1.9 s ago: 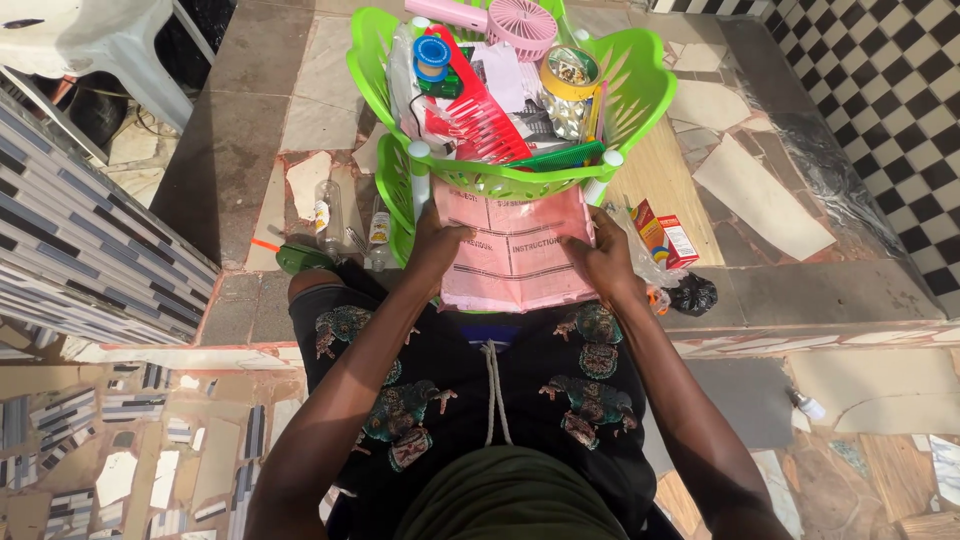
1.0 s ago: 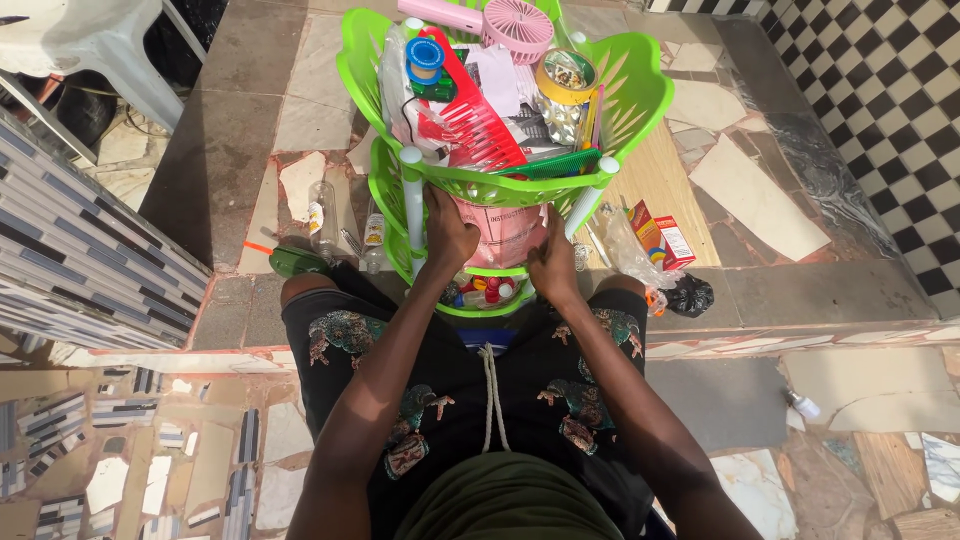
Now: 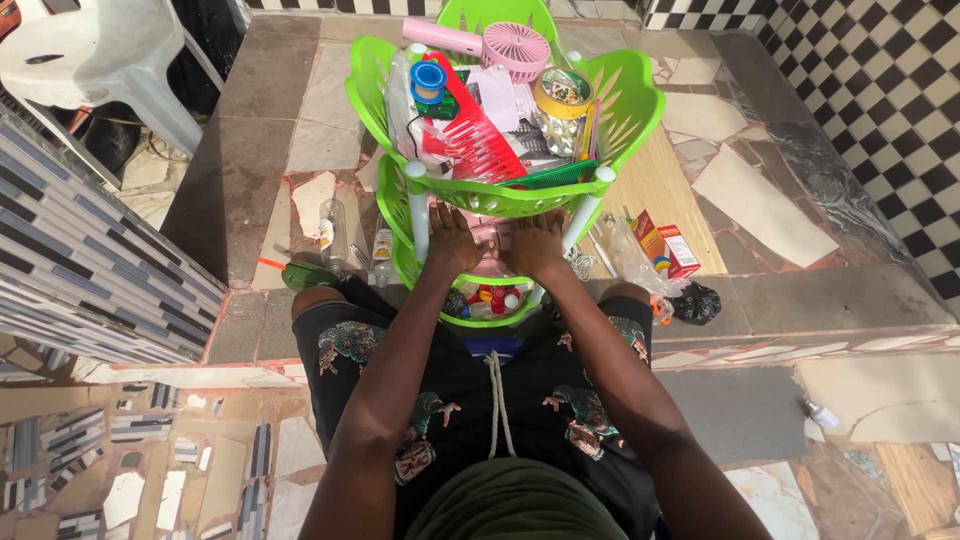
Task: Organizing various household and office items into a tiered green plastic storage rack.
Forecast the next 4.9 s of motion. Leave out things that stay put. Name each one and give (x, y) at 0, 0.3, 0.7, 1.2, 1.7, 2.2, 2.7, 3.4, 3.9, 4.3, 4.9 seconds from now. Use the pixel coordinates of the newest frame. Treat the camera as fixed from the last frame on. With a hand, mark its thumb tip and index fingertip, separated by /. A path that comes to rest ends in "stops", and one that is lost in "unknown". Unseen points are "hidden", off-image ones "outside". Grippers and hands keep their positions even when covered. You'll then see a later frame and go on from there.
pink paper in plastic sleeve: (486, 237) (492, 243) (495, 247) (477, 237) (516, 258) stops
white toothbrush with pink bristles: (602, 253) (602, 253) (602, 253) (602, 253) hidden hidden hidden hidden hidden hidden (610, 204)
left hand: (490, 241)/(451, 205) (495, 247)/(468, 201) (506, 267)/(481, 217) (502, 277)/(487, 263) (520, 255)/(503, 245) (595, 111)/(583, 61) outside (653, 154)/(640, 141) (650, 159)/(628, 164) (615, 173)/(609, 182) (593, 173)/(585, 183)
right hand: (497, 253)/(516, 210) (501, 248)/(511, 213) (515, 255)/(525, 243) (498, 259)/(512, 231) (519, 245)/(515, 233) (599, 133)/(609, 85) (689, 59)/outside (647, 173)/(647, 155) (623, 216)/(624, 202) (600, 238)/(599, 223) (619, 224)/(613, 212)

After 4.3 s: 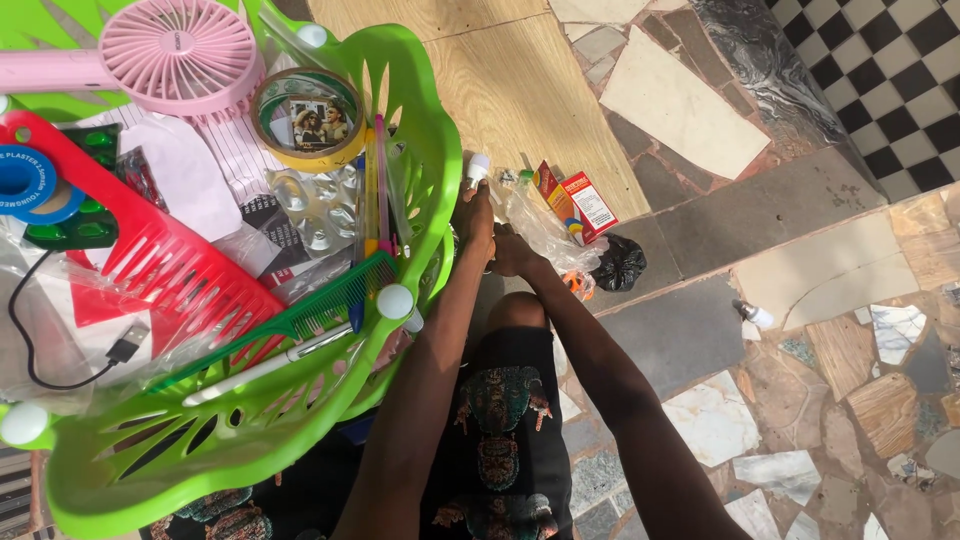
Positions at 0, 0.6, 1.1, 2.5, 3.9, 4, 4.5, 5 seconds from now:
white toothbrush with pink bristles: hidden (491, 210) (494, 189) (181, 199) (107, 241) (99, 237) (82, 198) (79, 195)
left hand: (482, 183)/(479, 189) (450, 194)/(448, 200) (464, 196)/(465, 201) unknown
right hand: (484, 267)/(481, 243) (507, 234)/(497, 219) (496, 223)/(505, 209) (179, 440)/(164, 384) (34, 270)/outside (31, 250)/outside (10, 132)/outside (46, 97)/(78, 83)

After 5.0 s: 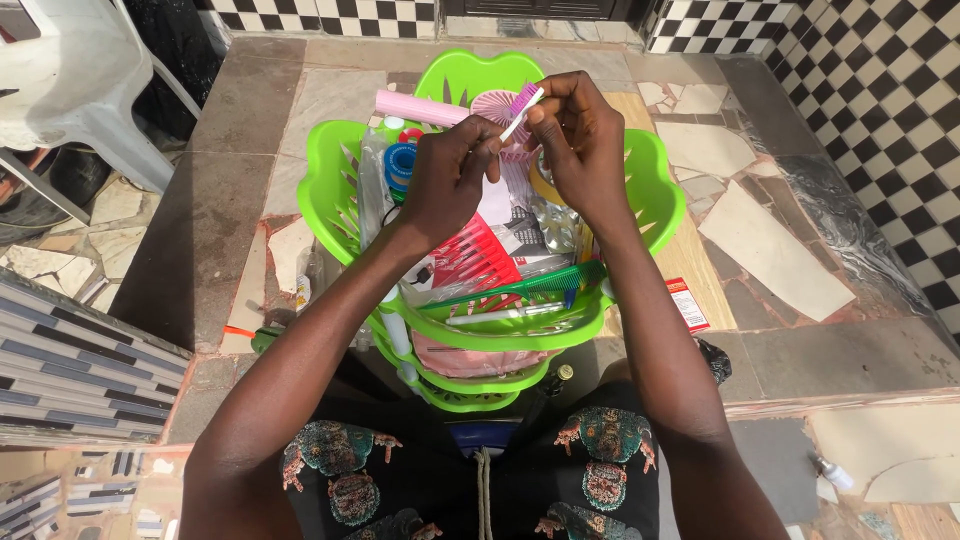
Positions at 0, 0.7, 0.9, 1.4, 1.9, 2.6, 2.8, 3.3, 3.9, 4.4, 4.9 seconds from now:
white toothbrush with pink bristles: (489, 153) (483, 154) (478, 141) (493, 169) (501, 139) (529, 160) (540, 150) (530, 155) (527, 165) (520, 146) (509, 161)
left hand: (497, 142)/(501, 142) (485, 131)/(494, 139) (479, 127)/(487, 136) (498, 161)/(502, 128) (489, 149)/(487, 151) (485, 135)/(488, 125) (464, 116)/(465, 105) (489, 132)/(485, 133) (495, 140)/(482, 133) (470, 122)/(464, 109) (490, 141)/(485, 153)
right hand: (536, 105)/(540, 103) (547, 136)/(510, 63) (553, 123)/(551, 48) (505, 147)/(498, 123) (531, 128)/(534, 118) (500, 163)/(508, 152) (512, 152)/(522, 139) (512, 154)/(514, 147) (499, 163)/(504, 154) (518, 145)/(521, 150) (509, 161)/(509, 167)

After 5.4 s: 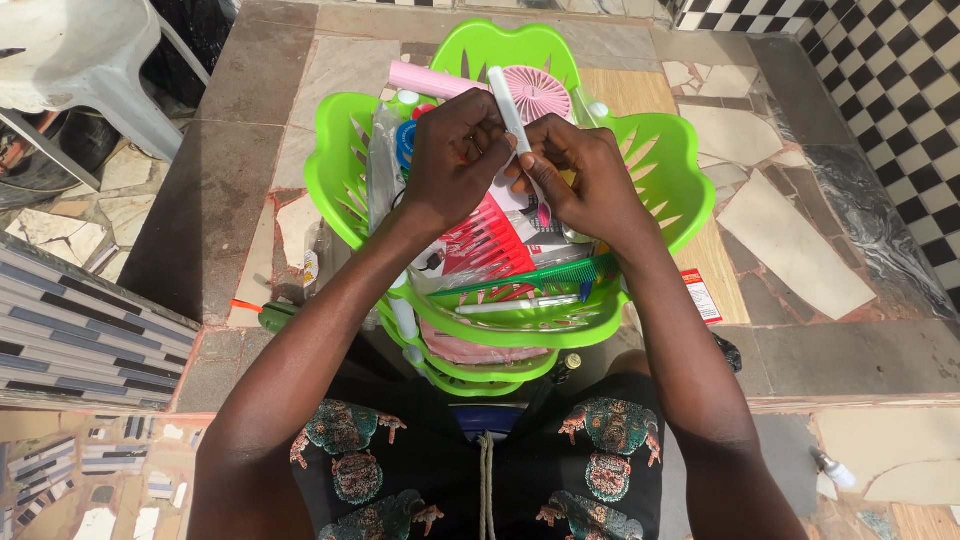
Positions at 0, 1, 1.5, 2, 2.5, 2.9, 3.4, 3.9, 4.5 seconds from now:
white toothbrush with pink bristles: (523, 147) (532, 151) (533, 151) (538, 146) (544, 149) (550, 145) (558, 158) (595, 112) (547, 146)
left hand: (510, 138)/(507, 136) (499, 136)/(480, 97) (504, 117)/(484, 95) (506, 143)/(491, 96) (503, 120)/(495, 110) (512, 133)/(517, 121) (517, 155)/(515, 143) (530, 152)/(515, 132) (532, 157)/(526, 123)
right hand: (522, 158)/(517, 152) (527, 157)/(528, 151) (530, 150)/(531, 161) (535, 148)/(533, 145) (539, 146)/(540, 149) (544, 142)/(550, 143) (538, 161)/(531, 146) (547, 139)/(558, 133) (527, 169)/(531, 171)

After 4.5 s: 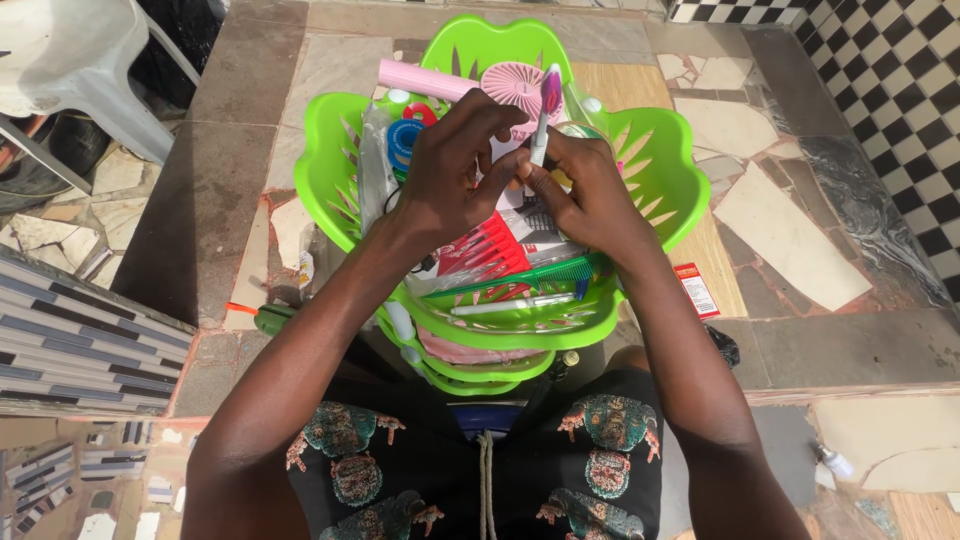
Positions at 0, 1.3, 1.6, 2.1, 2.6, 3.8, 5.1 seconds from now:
white toothbrush with pink bristles: (540, 143) (504, 120) (503, 121) (505, 141) (502, 142) (511, 156) (524, 146)
left hand: (525, 154)/(518, 120) (509, 138)/(504, 148) (507, 134)/(505, 147) (490, 122)/(498, 151) (486, 120)/(499, 145) (500, 129)/(495, 176) (506, 144)/(502, 151)
right hand: (520, 167)/(525, 168) (510, 187)/(533, 185) (504, 198)/(545, 195) (502, 216)/(551, 196) (515, 190)/(551, 185) (516, 189)/(555, 195) (537, 167)/(552, 165)

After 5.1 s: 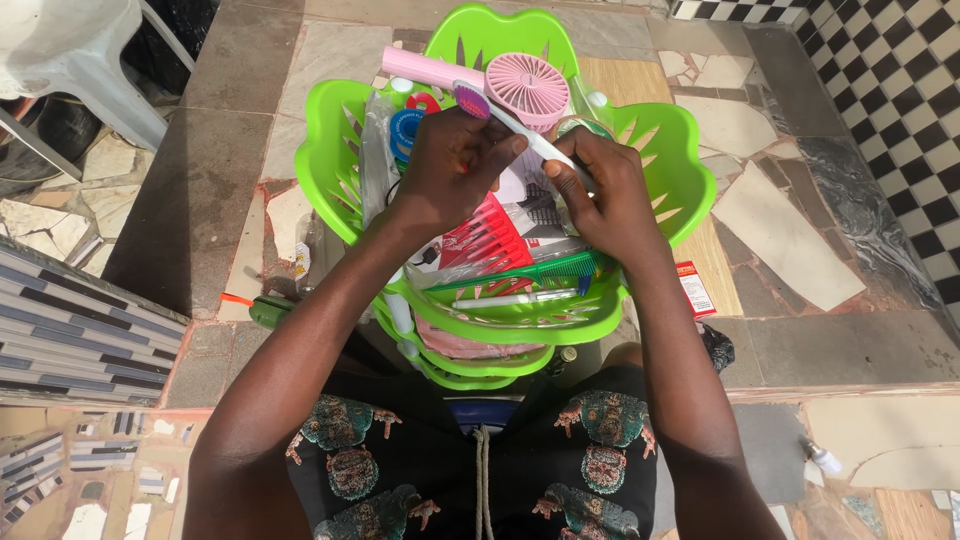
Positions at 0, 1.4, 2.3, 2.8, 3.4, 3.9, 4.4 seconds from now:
white toothbrush with pink bristles: (533, 139) (513, 129) (690, 135) (651, 188) (695, 125) (621, 194) (616, 245)
left hand: (515, 138)/(510, 145) (521, 147)/(518, 154) (515, 160)/(496, 150) (522, 174)/(491, 171) (521, 173)/(492, 172) (479, 110)/(468, 96) (443, 90)/(432, 74)
right hand: (545, 162)/(560, 161) (568, 154)/(575, 159) (697, 157)/(714, 138) (649, 210)/(657, 204) (755, 63)/(745, 56) (631, 124)/(631, 99) (497, 153)/(501, 135)

